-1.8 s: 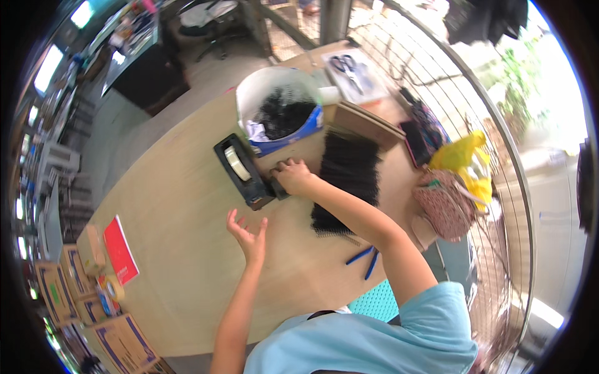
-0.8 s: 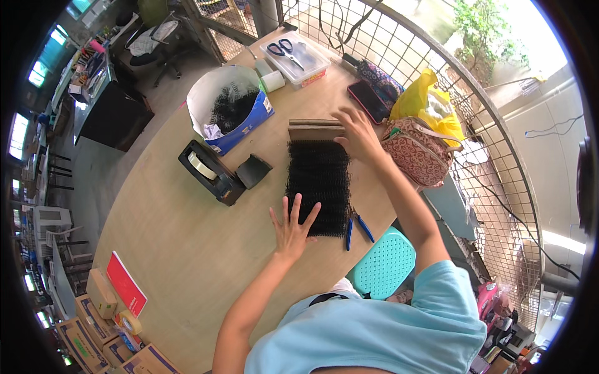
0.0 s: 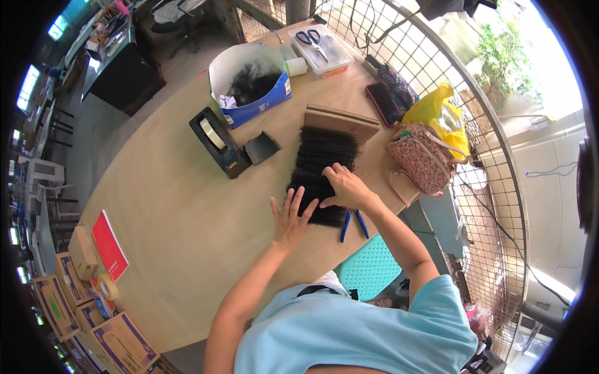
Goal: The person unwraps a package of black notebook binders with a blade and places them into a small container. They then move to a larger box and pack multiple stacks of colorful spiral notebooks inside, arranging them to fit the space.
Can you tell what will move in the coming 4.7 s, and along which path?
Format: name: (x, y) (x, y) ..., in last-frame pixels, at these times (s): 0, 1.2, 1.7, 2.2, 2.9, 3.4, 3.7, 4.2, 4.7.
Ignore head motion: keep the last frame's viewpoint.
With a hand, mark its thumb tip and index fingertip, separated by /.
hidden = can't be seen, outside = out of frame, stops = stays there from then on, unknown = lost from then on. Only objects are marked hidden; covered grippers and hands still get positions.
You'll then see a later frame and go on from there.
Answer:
stack of black spiral binding coils: (323, 176) (322, 181) (322, 183) (322, 183) (323, 179) (323, 177) (323, 173) (333, 147) (333, 147)
brown cardboard holder: (341, 122) (341, 122) (341, 122) (338, 118) (341, 119) (341, 119) (341, 119) (348, 95) (342, 92)
blue-handled cutting pliers: (353, 222) (353, 222) (353, 222) (353, 222) (353, 222) (353, 222) (351, 218) (380, 184) (381, 179)
left hand: (309, 221)/(318, 200) (307, 234)/(303, 211) (309, 233)/(305, 211) (307, 236)/(311, 208) (298, 239)/(310, 209) (302, 232)/(321, 200) (310, 233)/(326, 207) (322, 201)/(340, 172) (318, 231)/(318, 206)
right hand: (321, 206)/(325, 174) (319, 216)/(327, 190) (324, 213)/(328, 187) (339, 161)/(336, 128) (318, 250)/(328, 217) (321, 235)/(327, 202) (335, 235)/(360, 210) (370, 199)/(383, 178) (327, 199)/(332, 165)

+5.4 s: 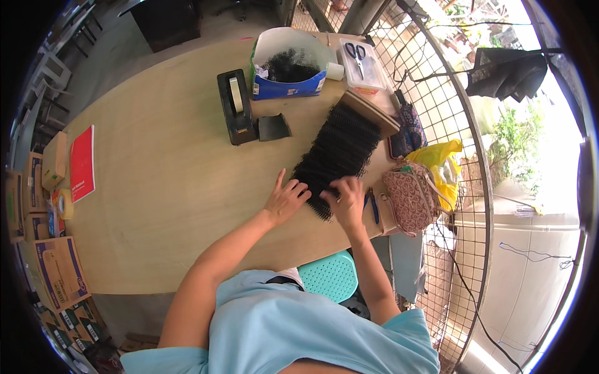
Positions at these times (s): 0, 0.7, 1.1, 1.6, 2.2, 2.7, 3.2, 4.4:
blue-handled cutting pliers: (372, 202) (372, 202) (372, 202) (372, 202) (365, 194) (296, 155) (52, 284) (46, 271)
left hand: (301, 199)/(308, 193) (258, 204)/(254, 176) (193, 264)/(170, 252) (143, 310)/(125, 316) (129, 281)/(105, 282) (89, 306)/(76, 317) (48, 288)/(43, 286) (47, 283)/(47, 285)
right hand: (328, 192)/(335, 181) (315, 190)/(328, 160) (246, 150)/(263, 120) (246, 179)/(254, 163) (356, 201)/(383, 199) (306, 170)/(287, 147) (57, 289)/(47, 279) (49, 275)/(44, 268)

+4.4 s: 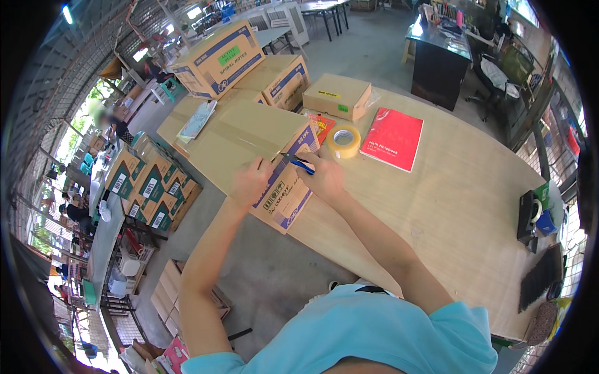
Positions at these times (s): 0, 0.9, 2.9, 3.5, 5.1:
blue-handled cutting pliers: (299, 163) (277, 143) (266, 117) (219, 122) hidden
large cardboard box of colorful notebooks: (257, 159) (260, 162) (246, 161) (263, 163) (292, 149)
left hand: (269, 168)/(266, 169) (270, 169)/(267, 168) (235, 146)/(232, 147) (231, 201)/(214, 191) (291, 81)/(277, 63)
right hand: (299, 171)/(299, 156) (288, 145)/(275, 143) (269, 124)/(268, 107) (224, 123)/(224, 114) (406, 84)/(411, 70)

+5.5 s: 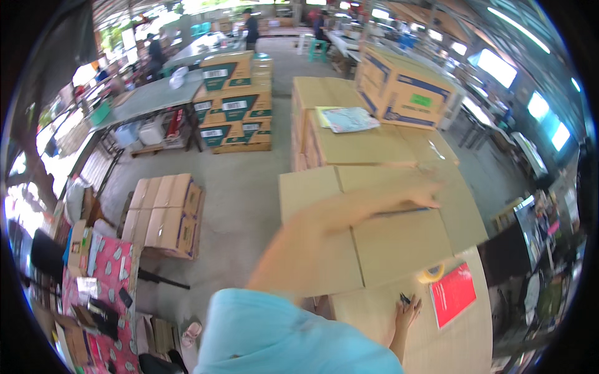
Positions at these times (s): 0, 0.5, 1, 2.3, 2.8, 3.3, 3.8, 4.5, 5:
large cardboard box of colorful notebooks: (388, 229) (380, 218) (374, 218) (399, 239) (418, 249) (422, 246) (427, 245) (435, 246) (435, 246)
clear plastic sheets: hidden (380, 196) (380, 196) (394, 236) (520, 229) (456, 296) (467, 296) stops
roll of yellowish packing tape: (431, 272) (431, 272) (431, 272) (431, 272) (431, 272) (431, 272) (431, 272) (468, 326) (454, 296)
left hand: (437, 208)/(444, 182) (377, 153)/(394, 144) (340, 165)/(336, 164) (355, 275)/(381, 228) (377, 295)/(386, 235) (379, 292)/(380, 252) (381, 290)/(381, 255) outside/(429, 367) (427, 338)/(439, 319)
right hand: (402, 303)/(416, 296) (400, 240)/(406, 222) (433, 237)/(445, 238) (390, 225)/(405, 216) (496, 221)/(507, 214) (442, 300)/(452, 306) (445, 289)/(459, 283) (443, 331)/(456, 325) (425, 303)/(431, 293)

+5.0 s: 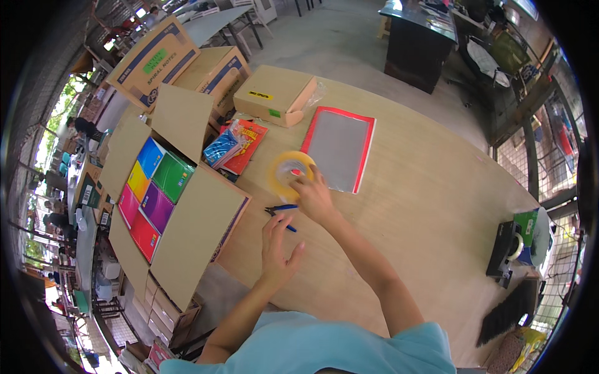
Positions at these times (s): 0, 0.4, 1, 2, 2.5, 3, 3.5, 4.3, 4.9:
clear plastic sheets: (335, 151) (335, 151) (343, 150) (259, 91) (260, 99) (315, 171) (283, 142) (249, 201) (249, 201)
roll of yellowish packing tape: (292, 174) (259, 137) (261, 133) (261, 133) (261, 133) (255, 135) (233, 127) (239, 149) (239, 149)
red math notebook: (337, 148) (337, 148) (345, 144) (262, 87) stops
left hand: (302, 244)/(289, 218) (266, 271)/(251, 252) (324, 149)/(304, 139) (255, 95)/(245, 101) (251, 113)/(242, 110) (270, 156)/(262, 139) (255, 152)/(240, 138) (311, 257)/(312, 227) (135, 303)/(119, 275)
right hand: (299, 196)/(291, 182) (288, 146)/(290, 131) (359, 166)/(377, 159) (366, 168)/(382, 158) (369, 166)/(385, 156) (344, 181)/(346, 161) (281, 171)/(292, 155) (318, 224)/(317, 222) (171, 215)/(175, 196)

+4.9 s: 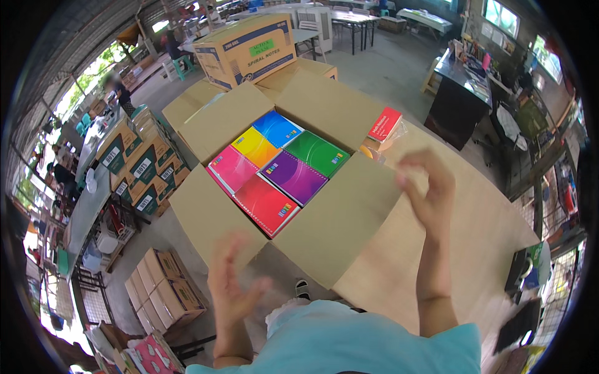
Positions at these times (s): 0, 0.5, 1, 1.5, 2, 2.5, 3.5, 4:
large cardboard box of colorful notebooks: (278, 171) (280, 171) (282, 166) (286, 163) (302, 164) (298, 155) (275, 162) (269, 155)
left hand: (265, 280)/(239, 240) (258, 221)/(246, 204) (235, 194)/(237, 182) (220, 153)/(239, 160) (289, 158)/(296, 133) (334, 171)/(333, 148) (266, 224)/(220, 182) (239, 159)/(242, 146)
right hand: (398, 174)/(403, 161) (360, 137)/(366, 137) (365, 169)/(371, 172) (318, 219)/(320, 215) (356, 220)/(381, 177) (357, 243)/(365, 213) (281, 171)/(261, 150) (252, 161)/(242, 148)

